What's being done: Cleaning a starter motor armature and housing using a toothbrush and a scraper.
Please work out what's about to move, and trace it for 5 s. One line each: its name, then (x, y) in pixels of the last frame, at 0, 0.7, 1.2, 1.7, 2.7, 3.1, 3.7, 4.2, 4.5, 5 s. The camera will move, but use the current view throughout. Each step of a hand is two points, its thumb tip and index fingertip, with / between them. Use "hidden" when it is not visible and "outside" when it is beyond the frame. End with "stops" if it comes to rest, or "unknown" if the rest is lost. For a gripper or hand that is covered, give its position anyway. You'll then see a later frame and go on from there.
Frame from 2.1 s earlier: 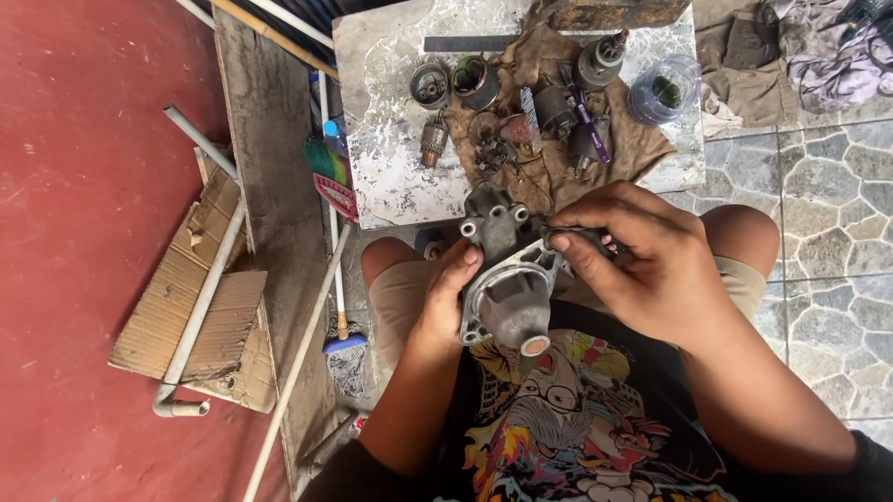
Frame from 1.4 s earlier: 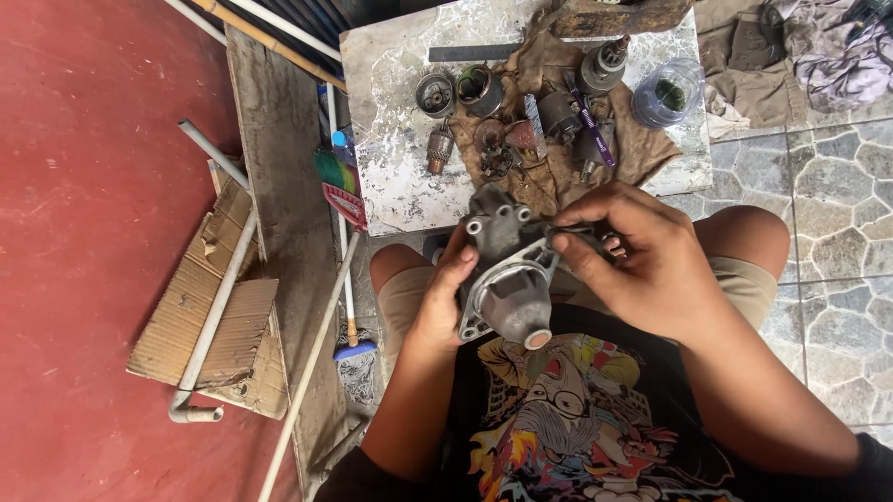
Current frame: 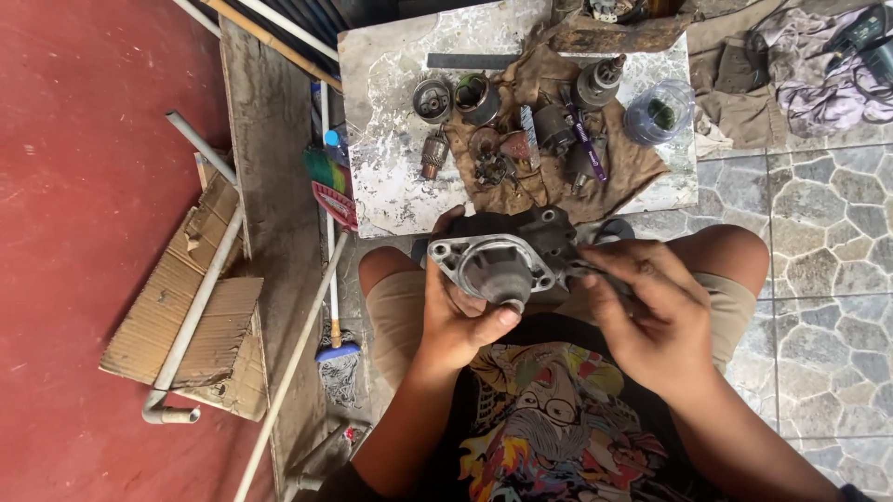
gray metal starter motor housing: (502, 259) (530, 291) (536, 294) (535, 283) (535, 260) (546, 249) (477, 253) (468, 262) (458, 273) (494, 264)
small gray piece of sandpaper: (603, 278) (548, 267) (560, 272) (614, 223) (557, 253) (619, 257) (597, 250) (566, 281) (572, 294) (586, 265)
left hand: (515, 314)/(449, 207) (562, 355)/(517, 223) (569, 354)/(526, 226) (543, 347)/(515, 218) (573, 316)/(507, 209) (531, 307)/(488, 205) (536, 297)/(435, 225) (532, 296)/(446, 257) (524, 289)/(421, 254) (548, 300)/(444, 230)
right hand: (588, 275)/(585, 254) (555, 280)/(545, 255) (560, 284)/(553, 258) (597, 238)/(603, 207) (547, 281)/(548, 238) (581, 279)/(594, 240) (588, 260)/(588, 227) (571, 279)/(553, 263) (575, 294)/(562, 283) (563, 282)/(557, 261)

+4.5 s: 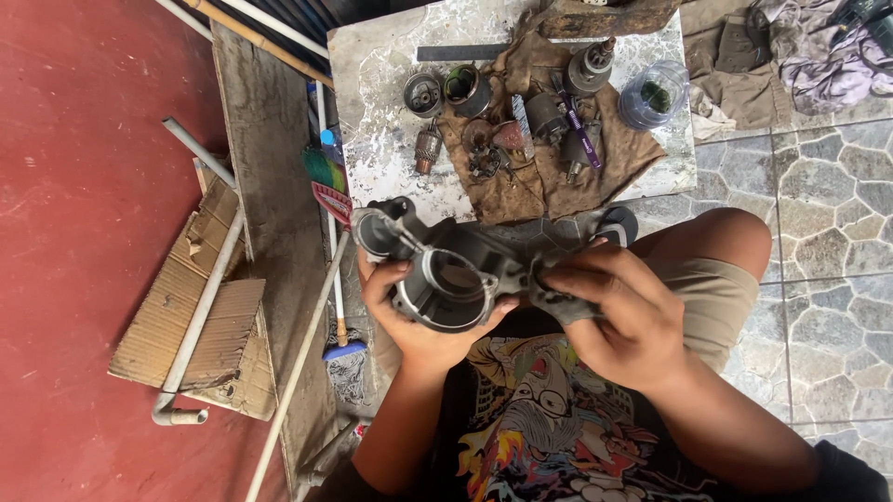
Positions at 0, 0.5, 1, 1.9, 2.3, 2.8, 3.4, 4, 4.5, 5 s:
gray metal starter motor housing: (444, 272) (484, 260) (500, 243) (440, 267) (441, 264) (448, 257) (441, 254) (497, 112) (536, 76) (541, 69)
flat blade scraper with black taped handle: (522, 124) (522, 124) (522, 124) (522, 124) (522, 124) (522, 124) (536, 92) (592, 132) (592, 157) (588, 162)
small gray piece of sandpaper: (555, 290) (575, 258) (581, 275) (536, 157) (532, 161) stops
left hand: (512, 286)/(404, 254) (539, 295)/(430, 228) (491, 268)/(466, 236) (423, 273)/(421, 251) (424, 271)/(421, 249) (435, 262)/(428, 237) (428, 259)/(414, 238) (523, 118)/(470, 94) (554, 94)/(512, 65) (551, 88)/(513, 57)
right hand: (562, 289)/(548, 278) (550, 277)/(545, 256) (550, 264)/(544, 241) (541, 166)/(537, 137) (530, 179)/(524, 163) (538, 117)/(543, 86) (543, 77)/(545, 62) (596, 117)/(600, 75) (597, 143)/(601, 109) (593, 147)/(595, 109)

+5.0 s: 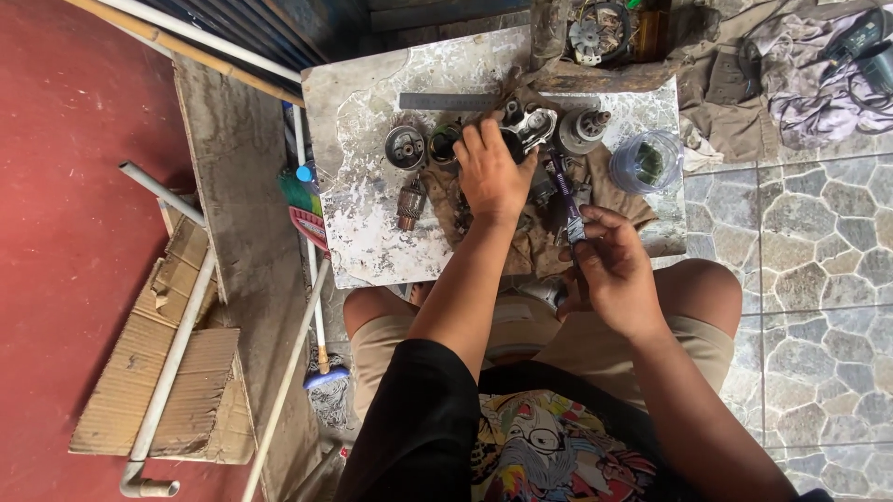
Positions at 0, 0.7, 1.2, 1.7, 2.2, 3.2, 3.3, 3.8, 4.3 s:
gray metal starter motor housing: (526, 130) (531, 131) (540, 134) (532, 136) (533, 150) stops
armature with copper commutator: (410, 205) (410, 205) (410, 205) (410, 205) (416, 198) (481, 383) (491, 398) (504, 432) (495, 425)
flat blade scraper with black taped handle: (576, 243) (570, 245) (563, 242) (562, 241) (570, 243) (633, 309) (644, 317) (656, 377) (635, 400)
left hand: (537, 156)/(497, 126) (537, 161)/(510, 108) (527, 163)/(531, 111) (539, 169)/(523, 114) (430, 211)/(399, 189) (455, 393)/(488, 353) (457, 407)/(501, 367) (461, 418)/(523, 403) (457, 420)/(500, 390)
right hand: (582, 246)/(584, 208) (576, 255)/(577, 222) (572, 251)/(571, 215) (570, 250)/(570, 219) (571, 258)/(588, 213) (638, 367)/(664, 332) (628, 401)/(651, 319) (595, 444)/(626, 412) (564, 467)/(599, 446)

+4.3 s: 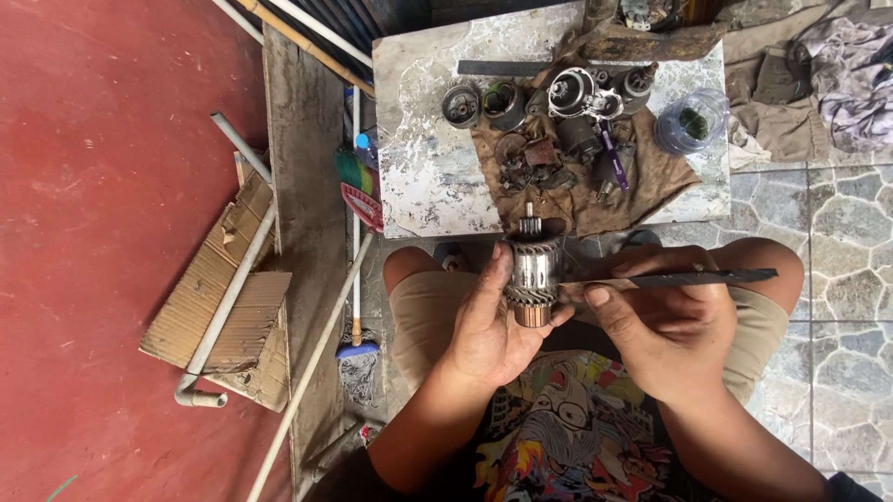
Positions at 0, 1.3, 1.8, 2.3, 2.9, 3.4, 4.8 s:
flat blade scraper with black taped handle: (668, 279) (659, 239) (649, 263) (647, 264) (645, 264) (644, 263) (646, 249)
left hand: (499, 258)/(540, 238) (514, 265)/(528, 213) (508, 264)/(533, 231) (511, 264)/(536, 229) (511, 268)/(525, 228) (516, 268)/(529, 220) (520, 261)/(532, 226)
right hand: (597, 301)/(632, 271) (595, 280)/(612, 245) (576, 283)/(602, 260) (575, 280)/(603, 257) (576, 279)/(601, 255) (575, 278)/(603, 260) (580, 274)/(595, 255)

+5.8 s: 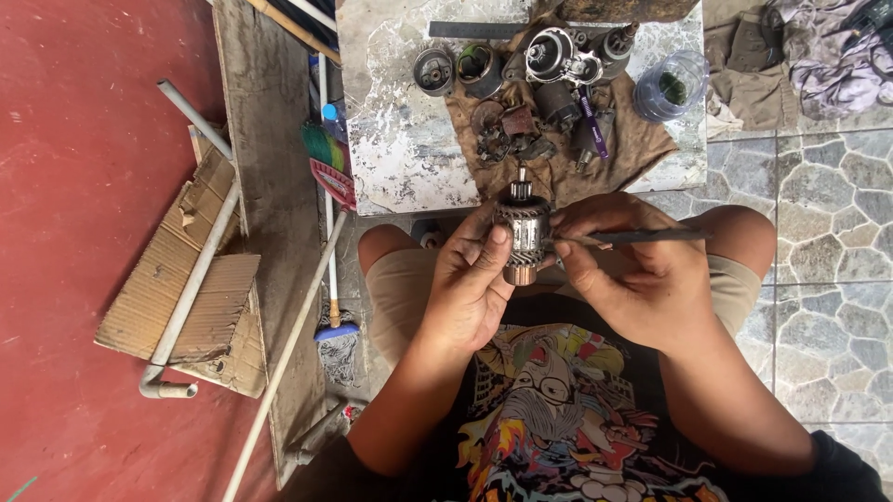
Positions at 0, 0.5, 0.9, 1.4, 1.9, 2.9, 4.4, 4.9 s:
armature with copper commutator: (522, 231) (522, 233) (526, 233) (525, 229) (526, 228) (533, 227) (517, 224) (493, 223)
flat blade scraper with black taped handle: (628, 237) (631, 230) (633, 236) (633, 225) (632, 233) (653, 222) (651, 208) (658, 209)
left hand: (500, 237)/(514, 193) (505, 246)/(513, 192) (509, 248)/(516, 194) (513, 248)/(510, 190) (515, 256)/(503, 196) (521, 263)/(503, 198) (520, 249)/(499, 172) (509, 253)/(479, 190)
right hand: (562, 251)/(574, 231) (564, 247)/(578, 224) (566, 254)/(580, 235) (563, 241)/(575, 220) (564, 249)/(580, 229) (581, 242)/(595, 219) (576, 230)/(593, 205) (585, 229)/(600, 204)

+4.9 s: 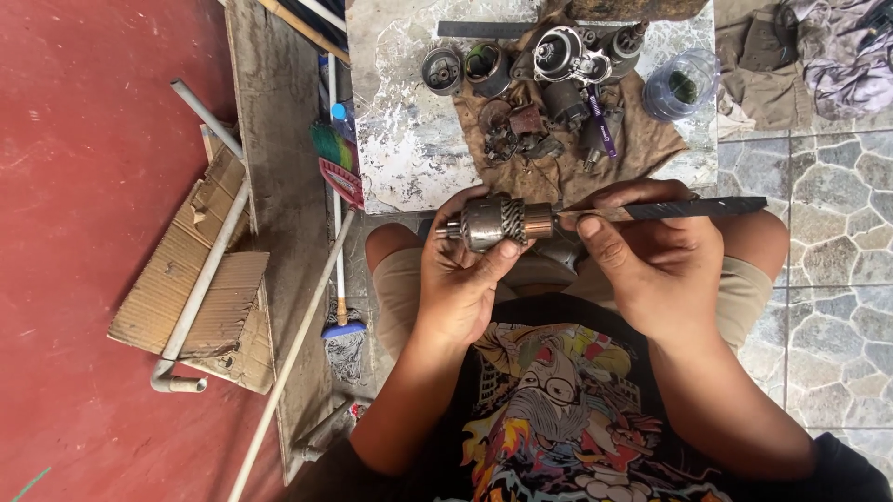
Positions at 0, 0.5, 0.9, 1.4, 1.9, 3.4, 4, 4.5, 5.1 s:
armature with copper commutator: (495, 223) (517, 245) (515, 242) (517, 243) (519, 245) (522, 245) (519, 243) (527, 244) (532, 244)
flat blade scraper with black taped handle: (661, 209) (648, 234) (638, 249) (635, 252) (646, 238) (658, 216) (645, 221) (658, 216) (672, 209)
left hand: (511, 253)/(482, 190) (545, 272)/(512, 211) (549, 266)/(507, 215) (554, 263)/(508, 214) (558, 265)/(510, 213) (557, 260)/(503, 218) (557, 259)/(503, 217) (559, 272)/(521, 219) (558, 271)/(525, 220)
right hand: (588, 229)/(603, 204) (564, 245)/(590, 225) (556, 256)/(581, 235) (554, 255)/(579, 237) (565, 242)/(596, 226) (574, 240)/(598, 212) (563, 245)/(587, 233) (572, 243)/(594, 218) (583, 229)/(610, 206)

